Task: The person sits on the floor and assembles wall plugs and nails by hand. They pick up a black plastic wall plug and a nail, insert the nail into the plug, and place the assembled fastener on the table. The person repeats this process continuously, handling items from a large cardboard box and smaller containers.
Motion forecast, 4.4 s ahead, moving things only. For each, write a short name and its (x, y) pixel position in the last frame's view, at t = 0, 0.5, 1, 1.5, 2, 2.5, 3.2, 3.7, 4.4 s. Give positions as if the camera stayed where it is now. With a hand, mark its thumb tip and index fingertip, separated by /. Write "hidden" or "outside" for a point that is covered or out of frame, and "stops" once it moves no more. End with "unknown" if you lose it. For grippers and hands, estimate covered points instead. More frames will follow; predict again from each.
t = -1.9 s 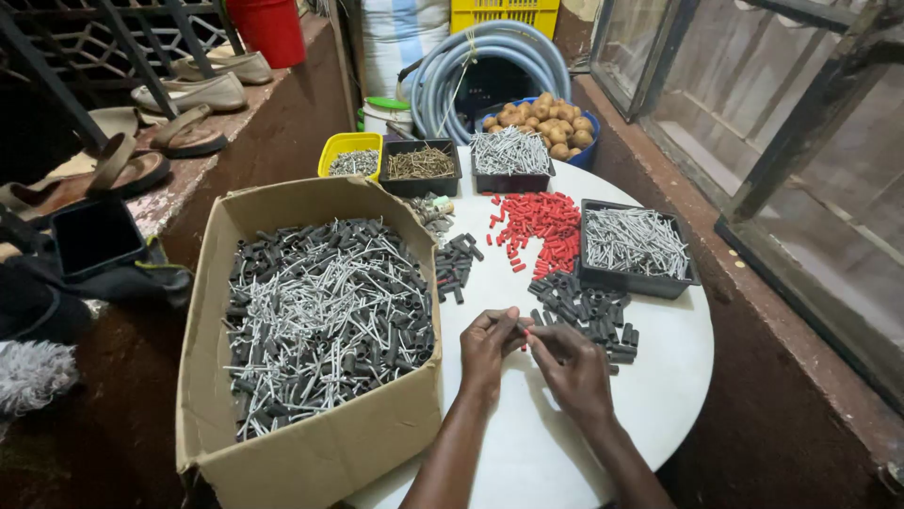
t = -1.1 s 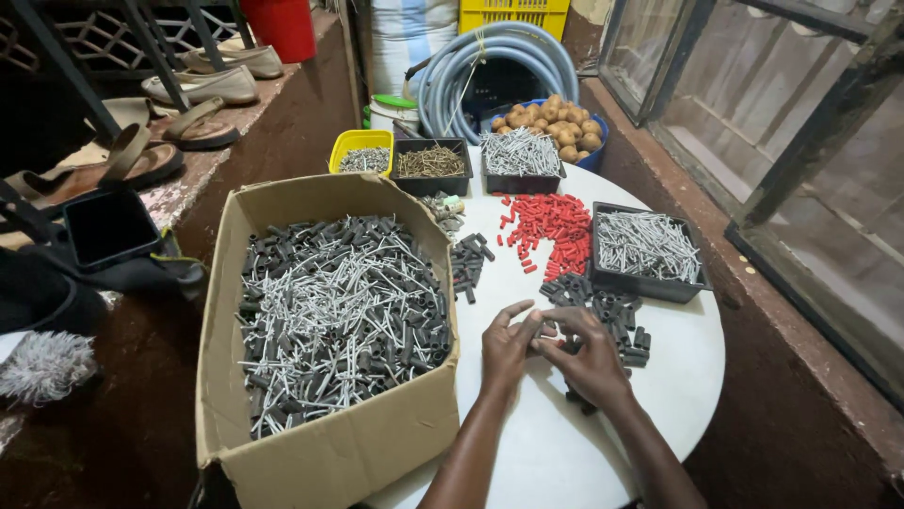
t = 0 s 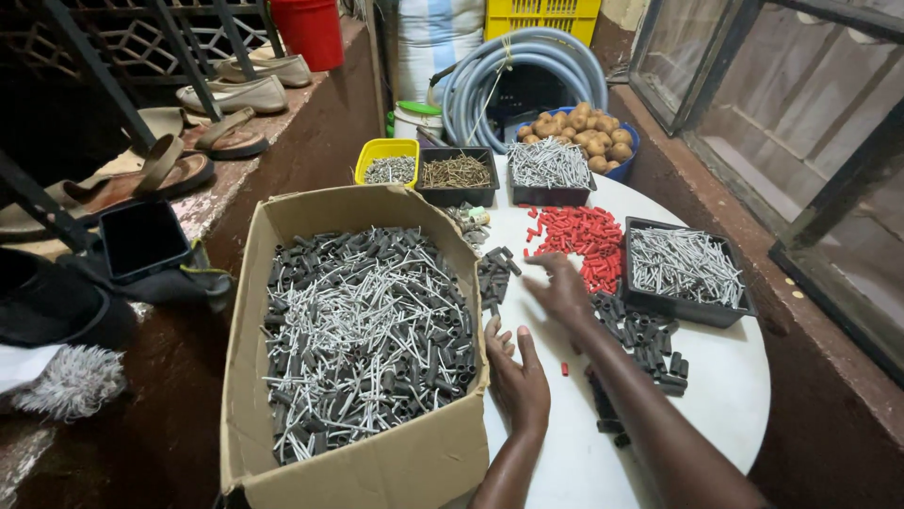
black plastic plug: hidden (578, 345) (578, 345) (578, 345) (545, 336) (557, 346) (558, 352) (561, 351) (556, 362)
red plastic insert: (556, 287) (554, 287) (626, 297) (664, 357) (624, 365) (589, 362) (585, 367) (582, 364) hidden
left hand: (522, 333)/(497, 321) (550, 349)/(543, 337) (556, 354)/(553, 342) (580, 359)/(564, 333) (557, 346)/(534, 319) (570, 351)/(560, 328) (549, 340)/(554, 325) stops
right hand: (523, 279)/(525, 261) (558, 289)/(556, 283) (631, 309)/(628, 299) (662, 365)/(658, 343) (624, 363)/(611, 352) (588, 362)/(584, 352) (581, 367)/(577, 355) (577, 368)/(578, 364) (564, 377)/(562, 370)

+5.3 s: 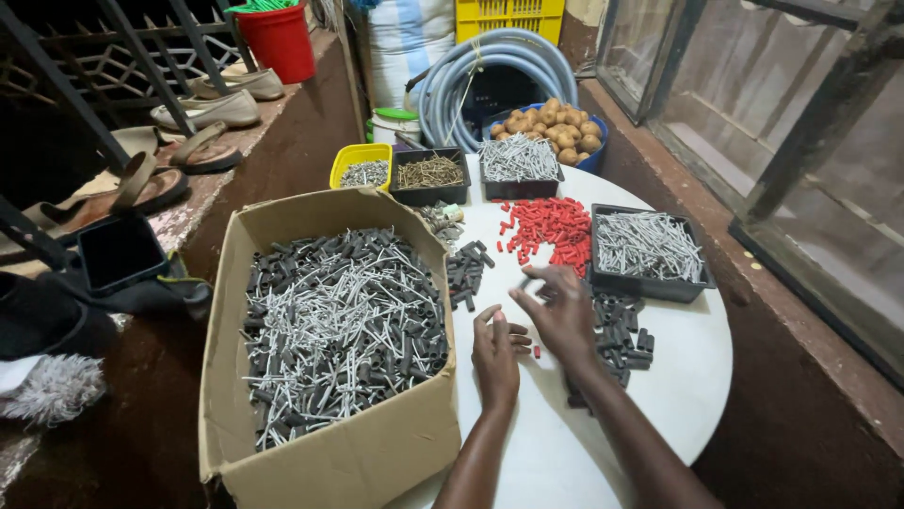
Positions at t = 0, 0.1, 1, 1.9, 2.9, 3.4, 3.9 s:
black plastic plug: (525, 283) (498, 268) hidden hidden hidden hidden hidden
red plastic insert: hidden hidden hidden (550, 285) (547, 286) (541, 306) (533, 334)
left hand: (496, 317)/(500, 309) (493, 316)/(491, 308) (538, 334)/(534, 320) (523, 336)/(529, 316) (525, 331)/(526, 313) (513, 315)/(515, 307) (513, 311)/(530, 331)
right hand: (513, 293)/(527, 270) (485, 280)/(499, 255) (569, 264)/(578, 253) (550, 287)/(552, 280) (552, 293)/(558, 291) (539, 323)/(529, 301) (541, 343)/(536, 336)

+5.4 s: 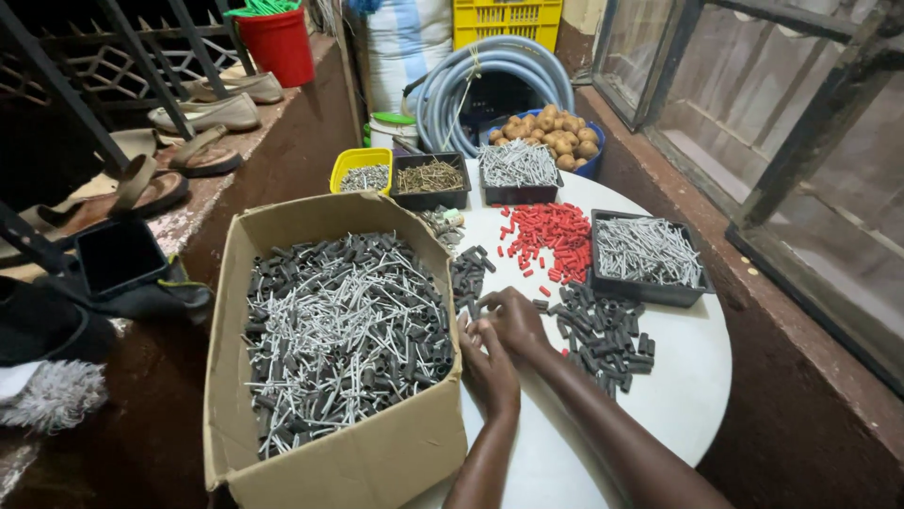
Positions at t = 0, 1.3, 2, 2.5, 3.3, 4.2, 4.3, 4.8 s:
black plastic plug: hidden (529, 334) (535, 332) (546, 334) (540, 340) (546, 334) (543, 327) (517, 260)
left hand: (485, 323)/(468, 316) (544, 342)/(534, 326) (535, 330)/(535, 334) (549, 330)/(546, 334) (551, 332)/(548, 336) (555, 330)/(549, 333) (553, 325)/(550, 328) (515, 255)/(516, 249)
right hand: (479, 324)/(479, 305) (584, 324)/(592, 321) (585, 262)/(587, 254) (558, 222)/(563, 212) (549, 213)/(555, 213) (550, 224)/(561, 225) (572, 206)/(556, 201) (549, 210)/(555, 213)

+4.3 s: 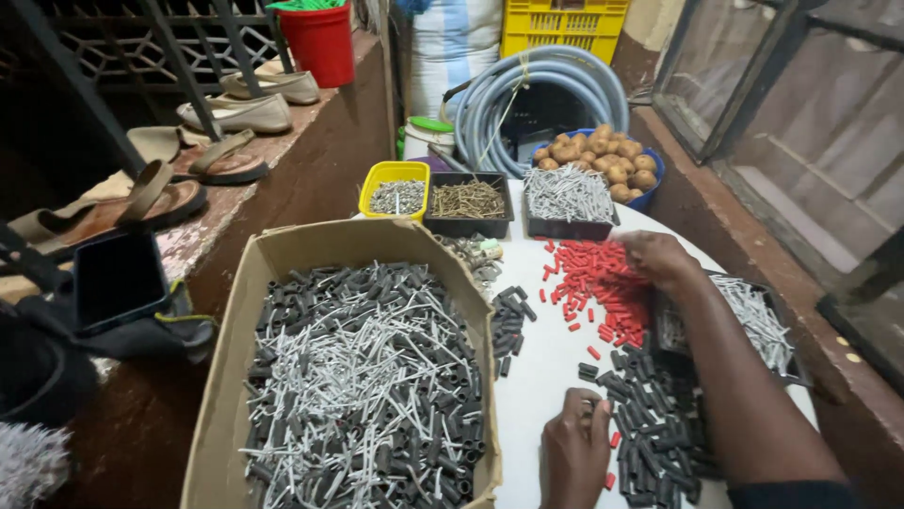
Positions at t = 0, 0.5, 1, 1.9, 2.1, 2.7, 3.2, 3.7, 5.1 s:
black plastic plug: (592, 404) (561, 309) (577, 311) (581, 305) (580, 305) (579, 304) (574, 307) hidden (593, 433)
left hand: (604, 404)/(600, 406) (559, 303)/(561, 296) (565, 299)/(573, 297) (558, 292)/(576, 290) (556, 292)/(574, 290) (551, 289)/(576, 289) (549, 292)/(571, 289) (584, 360)/(589, 336) (603, 438)/(601, 415)
right hand: (628, 249)/(610, 241) (601, 251)/(607, 255) (601, 251)/(602, 258) (575, 270)/(574, 259) (574, 269)/(574, 256) (581, 266)/(579, 263) (597, 270)/(585, 265) (593, 385)/(592, 371) (653, 438)/(663, 426)

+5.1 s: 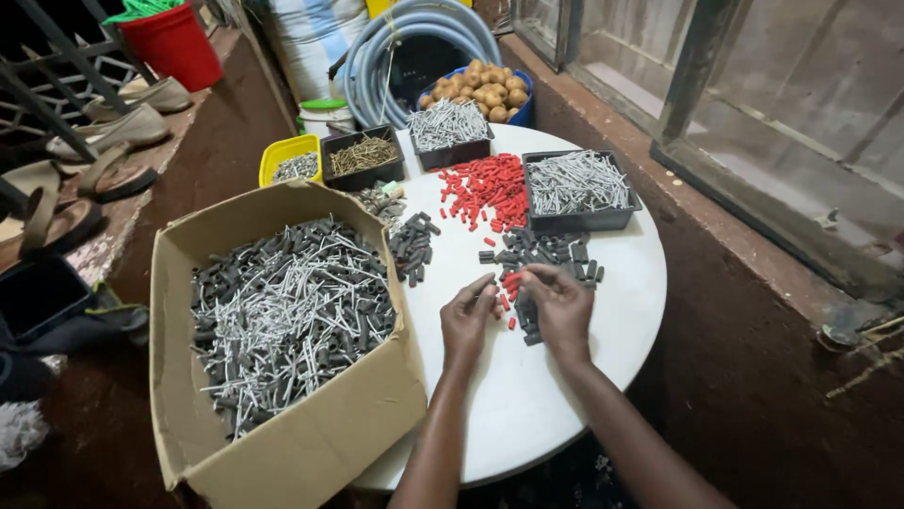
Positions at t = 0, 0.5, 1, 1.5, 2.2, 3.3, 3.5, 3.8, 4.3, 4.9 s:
black plastic plug: (487, 290) (484, 291) (485, 295) (463, 266) hidden hidden hidden hidden hidden hidden
red plastic insert: hidden hidden hidden hidden hidden hidden (597, 277) (593, 280) (592, 275) (503, 287)
left hand: (493, 289)/(491, 277) (483, 286)/(497, 287) (484, 285)/(495, 285) (444, 281)/(454, 272) (431, 281)/(426, 277) (486, 290)/(482, 270) (510, 297)/(509, 279) (545, 318)/(546, 300) (512, 295)/(492, 266) (497, 289)/(491, 292)
right hand: (524, 275)/(530, 265) (506, 280)/(511, 271) (490, 293)/(489, 287) (457, 279)/(466, 253) (438, 248)/(442, 224) (600, 280)/(602, 271) (598, 279)/(596, 272) (596, 281)/(594, 274) (595, 280)/(594, 272) (508, 297)/(507, 285)

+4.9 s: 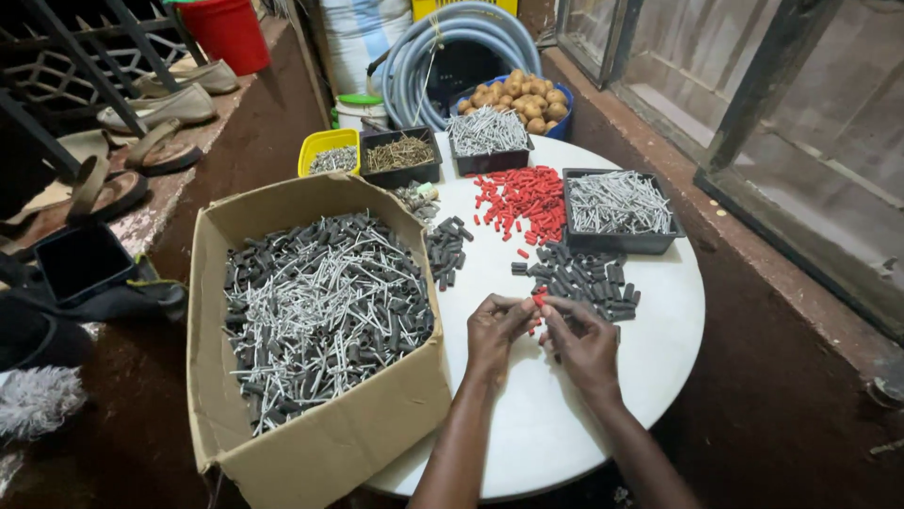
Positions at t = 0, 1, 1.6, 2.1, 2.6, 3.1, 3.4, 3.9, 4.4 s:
black plastic plug: (524, 305) (525, 302) (468, 249) hidden hidden hidden hidden hidden hidden
left hand: (530, 301)/(522, 303) (514, 292)/(535, 293) (471, 296)/(467, 287) (474, 293)/(469, 284) (500, 297)/(492, 284) (506, 303)/(501, 287) (508, 304)/(504, 291) (526, 313)/(524, 301) (539, 297)/(544, 287)
right hand: (543, 310)/(542, 298) (517, 324)/(534, 290) (464, 262)/(471, 243) (461, 256)/(460, 234) (545, 278)/(545, 269) (543, 310)/(549, 300) (544, 307)/(544, 300) (598, 298)/(597, 284) (625, 295)/(626, 288)

